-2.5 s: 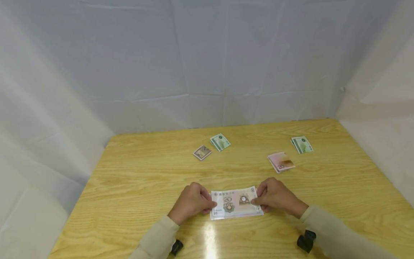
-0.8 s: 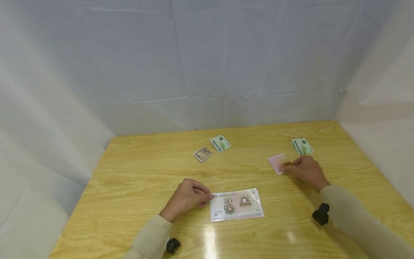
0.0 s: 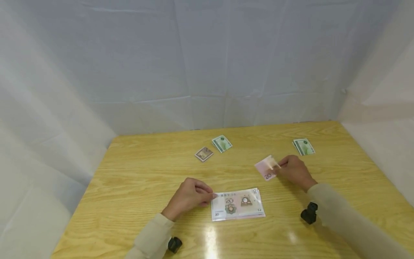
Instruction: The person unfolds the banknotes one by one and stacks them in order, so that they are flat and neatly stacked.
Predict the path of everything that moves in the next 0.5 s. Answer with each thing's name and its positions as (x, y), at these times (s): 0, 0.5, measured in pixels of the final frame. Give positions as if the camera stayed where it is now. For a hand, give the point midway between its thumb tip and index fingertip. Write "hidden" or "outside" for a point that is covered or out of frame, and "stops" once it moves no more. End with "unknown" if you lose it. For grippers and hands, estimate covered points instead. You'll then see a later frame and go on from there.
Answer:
pink 20 banknote: (268, 168) (258, 167)
right hand: (269, 168) (259, 164)

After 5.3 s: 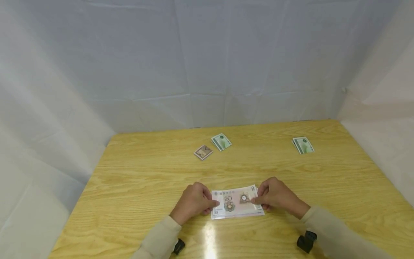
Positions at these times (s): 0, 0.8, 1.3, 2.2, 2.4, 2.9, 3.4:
green 2 banknote: (303, 145) (303, 145) (303, 145) (301, 144) (300, 145) (287, 146) (264, 150)
left hand: (210, 202) (208, 194) (208, 189) stops
right hand: (248, 198) (263, 179) (291, 159) (297, 152) (297, 151) (286, 148) (266, 149)

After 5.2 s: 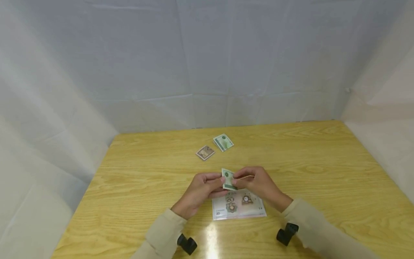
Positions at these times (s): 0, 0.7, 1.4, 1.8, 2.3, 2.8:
green 2 banknote: (229, 179) (227, 181) (232, 184) (235, 192) (237, 200) (239, 202)
left hand: (220, 176) (221, 179) (217, 179) (216, 186) (216, 196) (215, 197)
right hand: (226, 177) (221, 181) (234, 181) (242, 188) (248, 197) (251, 198)

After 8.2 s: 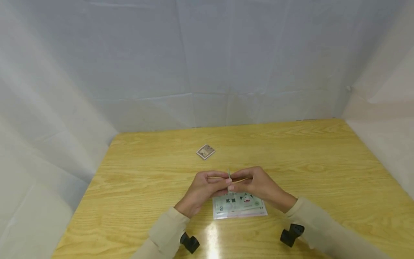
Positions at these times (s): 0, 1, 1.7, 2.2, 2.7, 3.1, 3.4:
green 2 banknote: (230, 181) (231, 183) (237, 186) (237, 196) (238, 200) stops
left hand: (224, 177) (220, 179) (213, 182) (213, 192) (213, 200) (211, 200) (206, 185)
right hand: (223, 179) (229, 178) (246, 180) (247, 190) (248, 196) (249, 193) (245, 184)

